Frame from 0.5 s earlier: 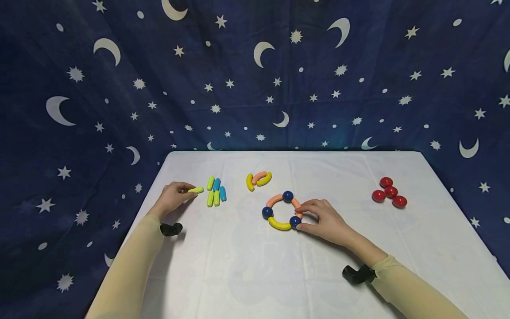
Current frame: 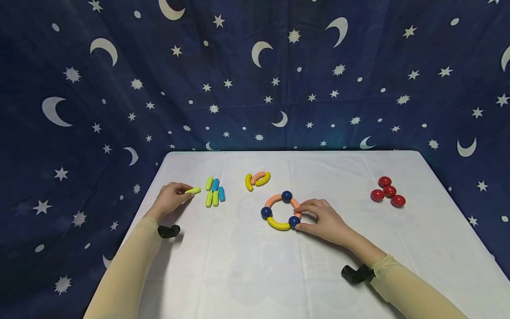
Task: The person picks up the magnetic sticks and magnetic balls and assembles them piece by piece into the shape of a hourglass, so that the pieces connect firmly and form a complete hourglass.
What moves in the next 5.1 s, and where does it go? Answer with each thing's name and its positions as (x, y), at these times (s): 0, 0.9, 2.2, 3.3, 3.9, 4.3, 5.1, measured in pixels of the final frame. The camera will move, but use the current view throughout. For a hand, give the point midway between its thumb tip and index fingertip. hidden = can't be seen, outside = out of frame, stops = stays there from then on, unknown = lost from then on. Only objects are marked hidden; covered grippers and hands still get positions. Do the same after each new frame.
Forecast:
lime green magnetic stick: (193, 191) (243, 197) (261, 197) (275, 186) stops
left hand: (192, 193) (244, 201) (265, 206) (273, 195) (212, 177) (206, 184) (201, 185)
right hand: (297, 220) (296, 220) (296, 221) (301, 211) stops

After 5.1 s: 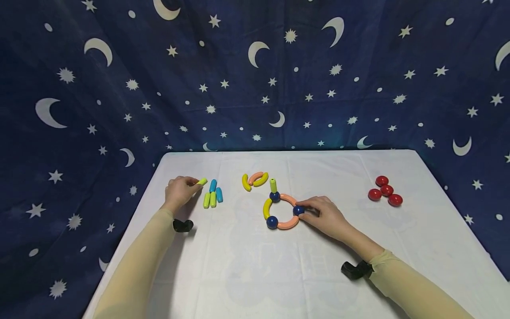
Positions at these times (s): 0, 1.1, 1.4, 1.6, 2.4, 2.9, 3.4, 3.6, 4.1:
lime green magnetic stick: (273, 186) (279, 182) (280, 182) (278, 182) (284, 182) (299, 191) stops
lime green magnetic stick: (202, 183) (235, 186) (259, 203) (262, 203) (264, 202) (268, 189) (276, 185) stops
left hand: (199, 185) (236, 190) (259, 204) (263, 205) (265, 210) (266, 198) (271, 194) (271, 194) (254, 187)
right hand: (300, 211) (296, 215) (296, 215) (296, 215) (296, 217) (293, 226) (305, 199) (304, 199) (301, 203)

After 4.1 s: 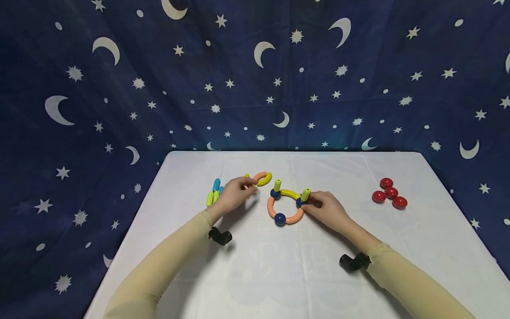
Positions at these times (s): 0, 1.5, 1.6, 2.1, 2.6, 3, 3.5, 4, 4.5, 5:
lime green magnetic stick: (305, 195) (316, 200) (316, 200) (315, 200) (314, 200) (313, 205) (307, 203) stops
lime green magnetic stick: (277, 186) (291, 181) stops
light blue magnetic stick: (216, 184) (221, 169) (228, 171) (277, 204) (281, 205) (278, 206) stops
left hand: (257, 187) (221, 169) (229, 171) (277, 204) (283, 210) (280, 214) stops
right hand: (304, 204) (315, 207) (315, 207) (314, 208) (314, 208) (312, 210) (307, 210) (305, 210) (338, 198) (406, 200)

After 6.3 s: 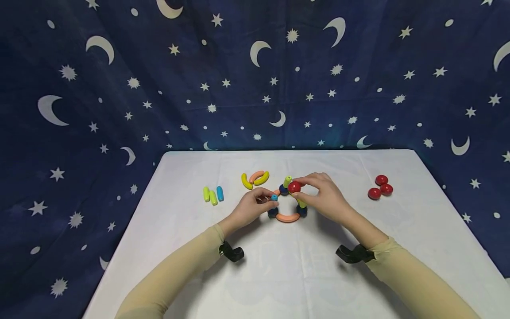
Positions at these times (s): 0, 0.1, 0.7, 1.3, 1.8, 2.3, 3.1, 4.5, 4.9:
ring of curved magnetic sticks and blue balls: (287, 206) (287, 206) (287, 206) (287, 206) (287, 206) (287, 207) (276, 211) stops
lime green magnetic stick: (302, 203) (302, 203) (301, 201) (300, 200) (294, 200) (295, 202) (270, 211) stops
lime green magnetic stick: (288, 181) (288, 181) (288, 181) (288, 181) (288, 181) (288, 182) (294, 208) (286, 207) (286, 207)
red magnetic ball: (294, 187) (285, 190) (278, 191) (281, 191) (288, 194) (287, 193) (274, 198) (278, 199) (279, 198)
left hand: (278, 202) (278, 202) (279, 202) (281, 202) (285, 202) (283, 207) (269, 198) (279, 202) (279, 202)
right hand: (297, 188) (287, 191) (283, 191) (301, 202) (295, 203) (295, 184) (299, 211) (289, 210) (290, 211)

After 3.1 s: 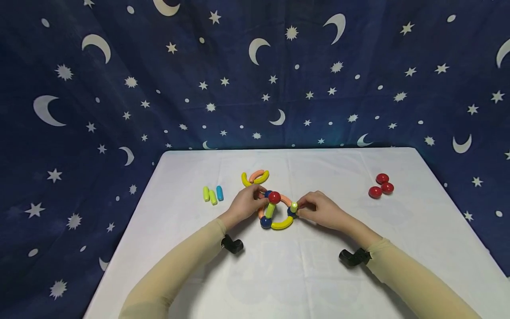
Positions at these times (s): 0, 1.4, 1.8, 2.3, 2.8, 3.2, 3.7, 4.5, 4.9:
lime green magnetic stick: (294, 207) (286, 206) (286, 207) (287, 208) (281, 209) stops
left hand: (269, 197) (279, 202) (279, 201) (260, 200) (251, 207) (204, 190) (203, 193) (202, 197) (205, 189)
right hand: (299, 210) (289, 209) (290, 211) (291, 211) (287, 215) (291, 219) stops

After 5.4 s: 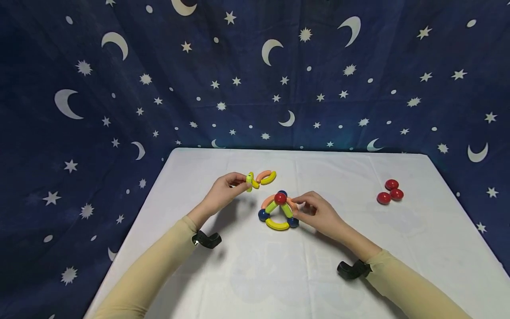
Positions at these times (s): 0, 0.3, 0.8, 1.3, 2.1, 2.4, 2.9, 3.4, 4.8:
lime green magnetic stick: (249, 183) (257, 185) (262, 184) (267, 184) (267, 184) (271, 184) (272, 186) (274, 185) (276, 186)
left hand: (251, 184) (260, 186) (264, 185) (269, 186) (269, 186) (272, 187) (274, 188) (273, 190) (216, 196)
right hand: (293, 209) (282, 200) (280, 200) (281, 196) (278, 197) (279, 197) (282, 197) (282, 197) (289, 196)

